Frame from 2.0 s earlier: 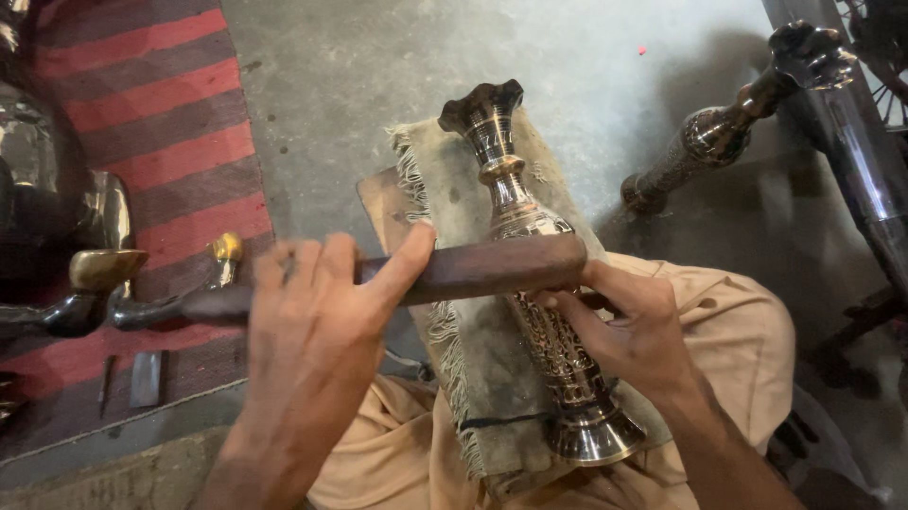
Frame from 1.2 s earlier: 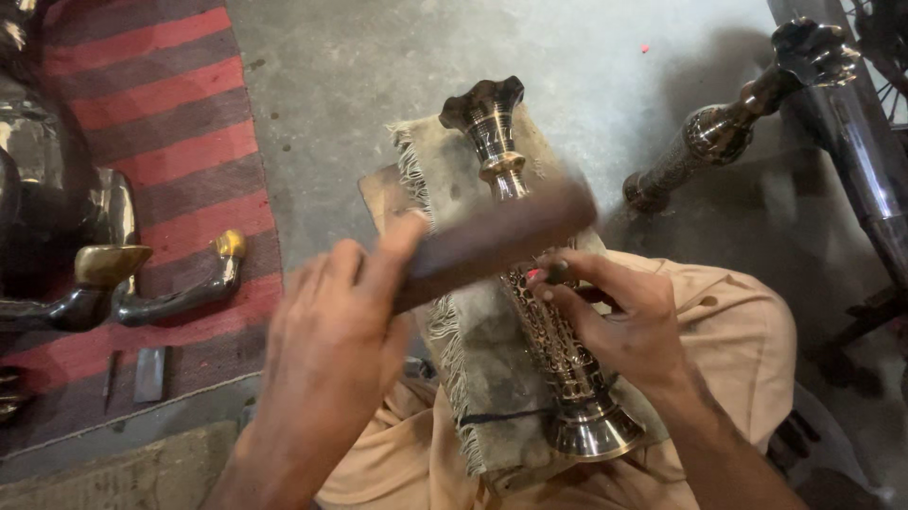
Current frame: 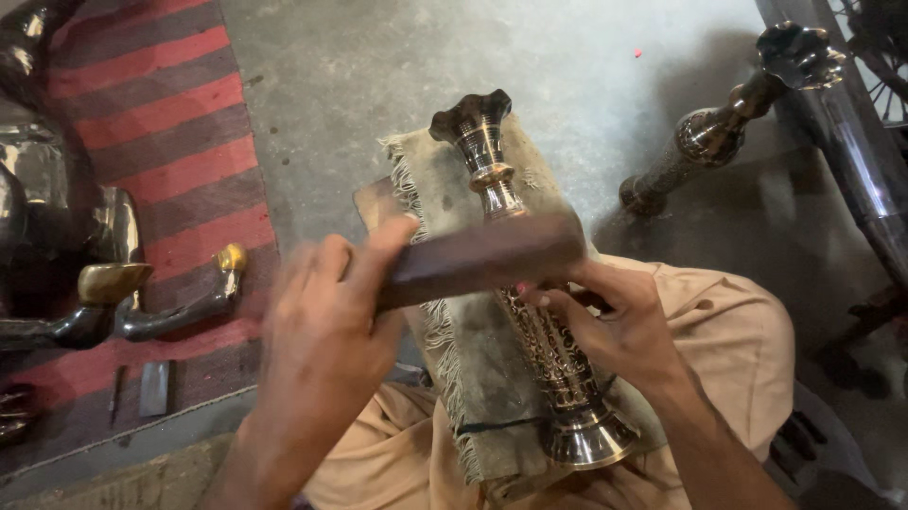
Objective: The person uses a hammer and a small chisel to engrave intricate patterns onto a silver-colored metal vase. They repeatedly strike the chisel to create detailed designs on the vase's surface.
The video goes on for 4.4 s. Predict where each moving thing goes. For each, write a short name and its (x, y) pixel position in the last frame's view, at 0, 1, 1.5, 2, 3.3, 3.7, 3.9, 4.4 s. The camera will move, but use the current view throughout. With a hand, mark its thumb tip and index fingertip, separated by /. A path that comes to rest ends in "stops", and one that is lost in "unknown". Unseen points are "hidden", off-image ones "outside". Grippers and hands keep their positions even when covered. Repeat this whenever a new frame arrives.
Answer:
dark wooden mallet stick: (411, 275) (388, 333) (397, 305) (395, 283) (395, 285) (372, 265) (378, 283) (373, 280)
small metal chisel: hidden (539, 270) (519, 273) (512, 273) hidden (500, 277) (511, 274) (500, 275)
left hand: (386, 301)/(409, 224) (443, 364)/(412, 312) (389, 358)/(367, 277) (384, 332)/(379, 237) (357, 313)/(391, 239) (368, 305)/(371, 227) (369, 322)/(362, 251) (344, 286)/(393, 233)
right hand: (549, 301)/(537, 277) (549, 291)/(534, 265) (534, 294)/(514, 267) (522, 295)/(506, 272) (515, 297)/(500, 281) (511, 299)/(493, 279) (515, 294)/(498, 266) (519, 305)/(503, 287)

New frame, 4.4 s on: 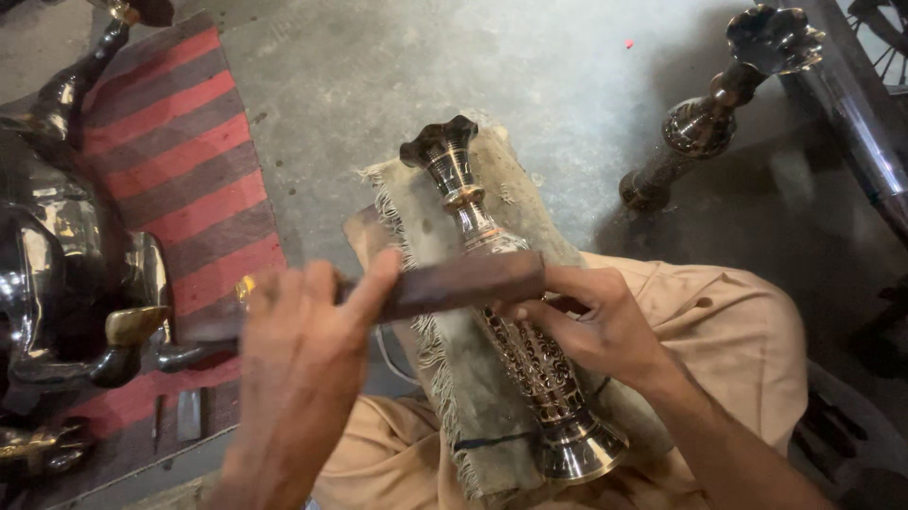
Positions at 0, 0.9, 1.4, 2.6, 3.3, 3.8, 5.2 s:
dark wooden mallet stick: (372, 302) (351, 388) (354, 354) (340, 329) (367, 324) (363, 332) (340, 355)
small metal chisel: (497, 286) (474, 291) (470, 284) (471, 284) (466, 284) (469, 282) (524, 230)
left hand: (347, 309)/(385, 255) (400, 409)/(369, 371) (372, 389)/(327, 332) (359, 358)/(312, 292) (357, 365)/(349, 294) (345, 372)/(340, 299) (369, 381)/(332, 321)
right hand: (521, 313)/(503, 296) (491, 313)/(461, 284) (486, 308)/(458, 279) (490, 303)/(462, 274) (489, 302)/(459, 286) (492, 300)/(456, 278) (522, 249)/(506, 234)

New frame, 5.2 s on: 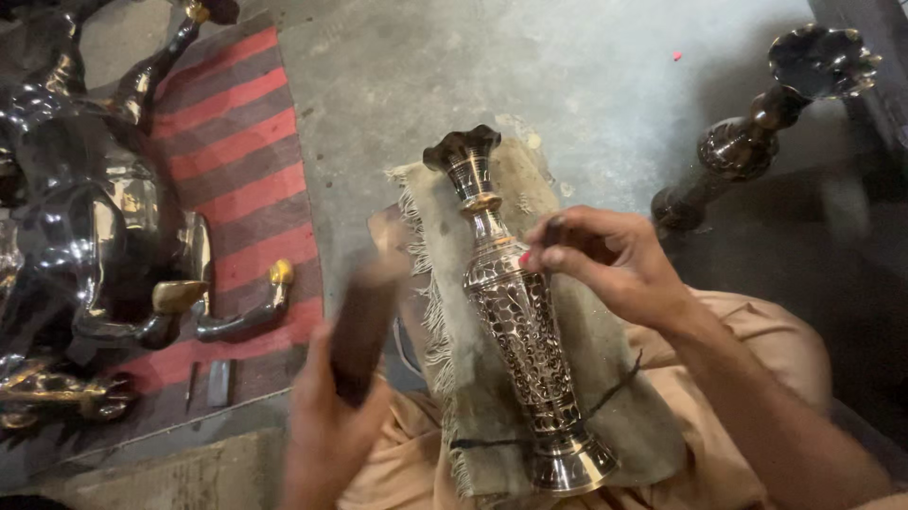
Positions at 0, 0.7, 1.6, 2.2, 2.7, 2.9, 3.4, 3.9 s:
dark wooden mallet stick: (357, 344) (394, 377) (392, 341) (375, 338) (396, 335) stops
small metal chisel: (545, 239) (482, 281) (481, 277) (480, 278) (487, 281) (487, 282) (482, 280) (481, 293)
left hand: (383, 372)/(353, 311) (432, 402)/(395, 368) (403, 371)/(365, 317) (402, 365)/(350, 313) (390, 367)/(370, 315) (388, 371)/(368, 314) (385, 382)/(363, 319) (389, 376)/(368, 315)
right hand: (542, 258)/(526, 242) (494, 305)/(459, 278) (503, 295)/(473, 274) (500, 296)/(473, 279) (504, 293)/(482, 289) (504, 294)/(481, 288) (504, 301)/(472, 288) (505, 305)/(473, 292)

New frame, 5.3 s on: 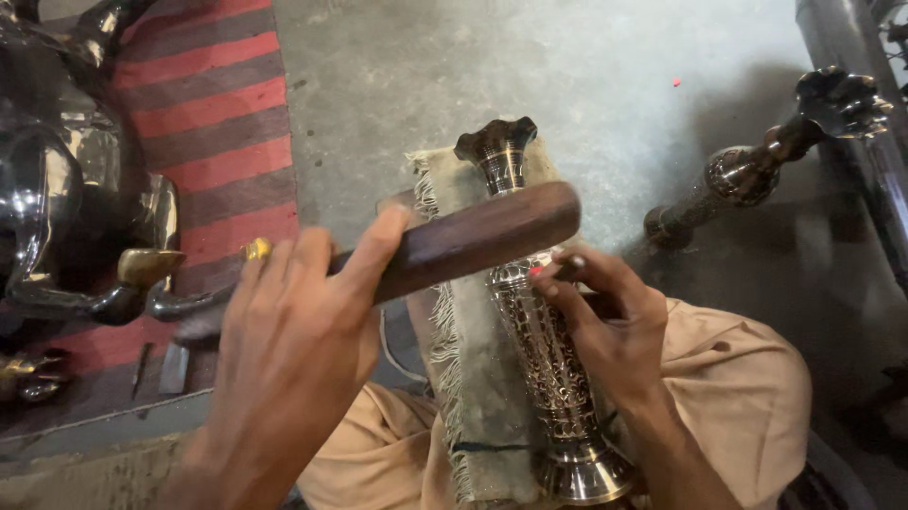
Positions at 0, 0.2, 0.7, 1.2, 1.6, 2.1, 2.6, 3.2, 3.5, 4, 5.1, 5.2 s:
dark wooden mallet stick: (397, 262) (427, 245) (419, 260) (389, 260) (379, 259) (422, 246) (435, 242) (422, 274) (416, 301) (420, 293) (416, 272) (419, 272)
left hand: (357, 291)/(397, 212) (378, 281)/(415, 192) (386, 253)/(438, 192) (374, 255)/(429, 197) (365, 253)/(421, 198) (391, 274)/(424, 191) (403, 277)/(434, 182) (392, 321)/(405, 232) (405, 352)/(390, 272) (388, 320)/(421, 240) (386, 278)/(422, 216) (381, 279)/(421, 221)
right hand: (551, 286)/(562, 249) (549, 286)/(560, 252) (544, 287)/(551, 262) (545, 290)/(551, 260) (546, 288)/(548, 260) (546, 288)/(544, 259) (549, 283)/(548, 264) (563, 270)/(563, 234) (553, 285)/(546, 246) (561, 281)/(555, 262) stops

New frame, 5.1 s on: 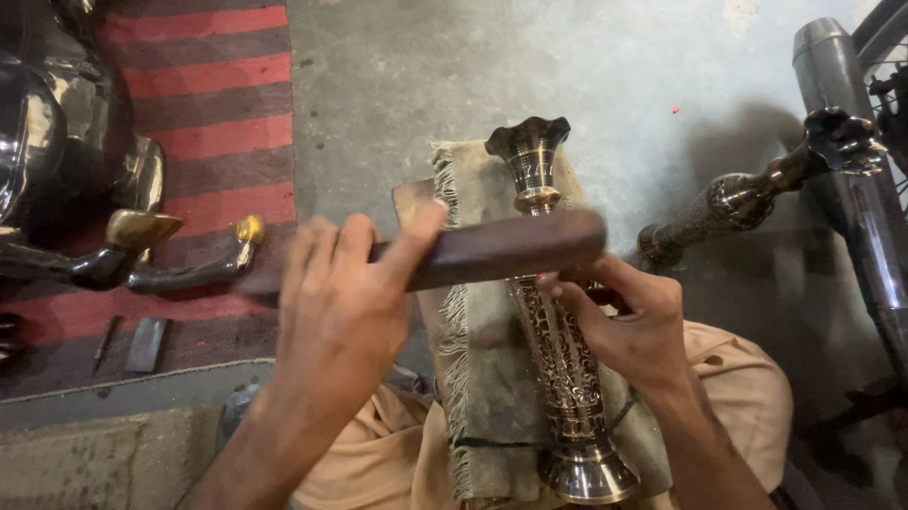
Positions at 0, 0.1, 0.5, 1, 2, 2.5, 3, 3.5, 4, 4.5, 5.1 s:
dark wooden mallet stick: (426, 264) (427, 264) (428, 250) (434, 225) (426, 294) (423, 303) (437, 293) (433, 281) (414, 283) (421, 275) (431, 289)
small metal chisel: hidden (561, 272) (555, 272) (558, 259) (564, 274) (563, 273) (563, 272) (562, 271) (564, 269) (566, 268) (632, 258)
left hand: (392, 268)/(441, 208) (386, 268)/(436, 212) (391, 273)/(432, 202) (410, 269)/(421, 173) (401, 335)/(408, 251) (386, 316)/(425, 249) (409, 314)/(424, 245) (403, 317)/(416, 242) (376, 286)/(416, 234) (400, 306)/(417, 226) (406, 336)/(412, 255)
right hand: (560, 288)/(554, 267) (561, 286)/(556, 262) (560, 287)/(558, 251) (553, 283)/(550, 254) (567, 290)/(562, 260) (564, 292)/(562, 265) (561, 294)/(562, 262) (564, 294)/(558, 263) (562, 291)/(550, 264) (558, 286)/(555, 253) (619, 263)/(623, 239)

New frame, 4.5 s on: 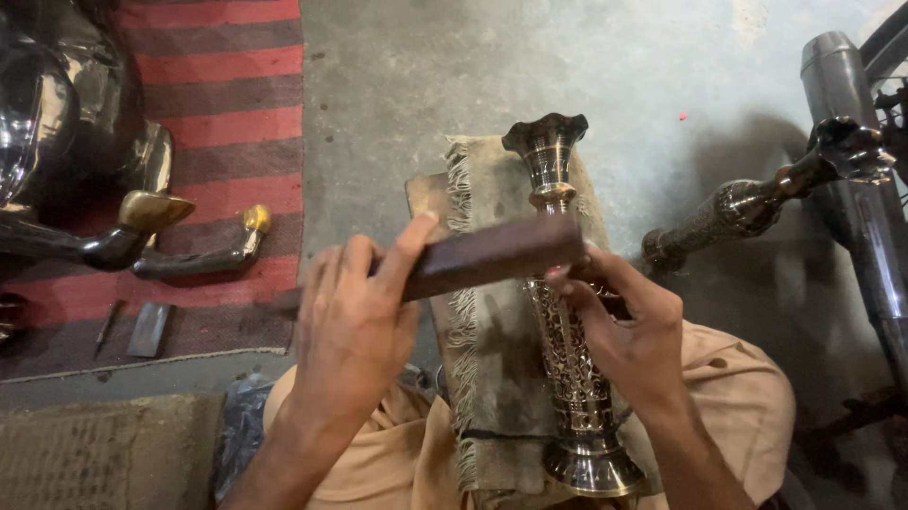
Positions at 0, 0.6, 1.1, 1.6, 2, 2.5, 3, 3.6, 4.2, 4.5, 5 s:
dark wooden mallet stick: (428, 269) (438, 284) (469, 285) (418, 261) (465, 255) (425, 255) (403, 237) (407, 239) (455, 229) (434, 267) (434, 300)
small metal chisel: (572, 268) (638, 260) (592, 285) hidden hidden hidden hidden hidden (564, 282) (580, 283) (568, 294)
left hand: (406, 300)/(428, 220) (411, 330)/(421, 249) (444, 325)/(454, 253) (416, 253)/(475, 203) (416, 280)/(459, 214) (406, 254)/(468, 203) (392, 233)/(450, 191) (398, 231)/(451, 190) (412, 250)/(457, 182) (405, 313)/(417, 234) (400, 343)/(411, 265)
right hand: (563, 285)/(562, 253) (624, 265)/(630, 241) (573, 302)/(586, 271) (577, 293)/(577, 274) (572, 293)/(581, 268) (563, 298)/(571, 273) (559, 296)/(562, 280) (555, 297)/(560, 274) (558, 298)/(564, 269) (572, 294)/(576, 266) (563, 306)/(571, 272)

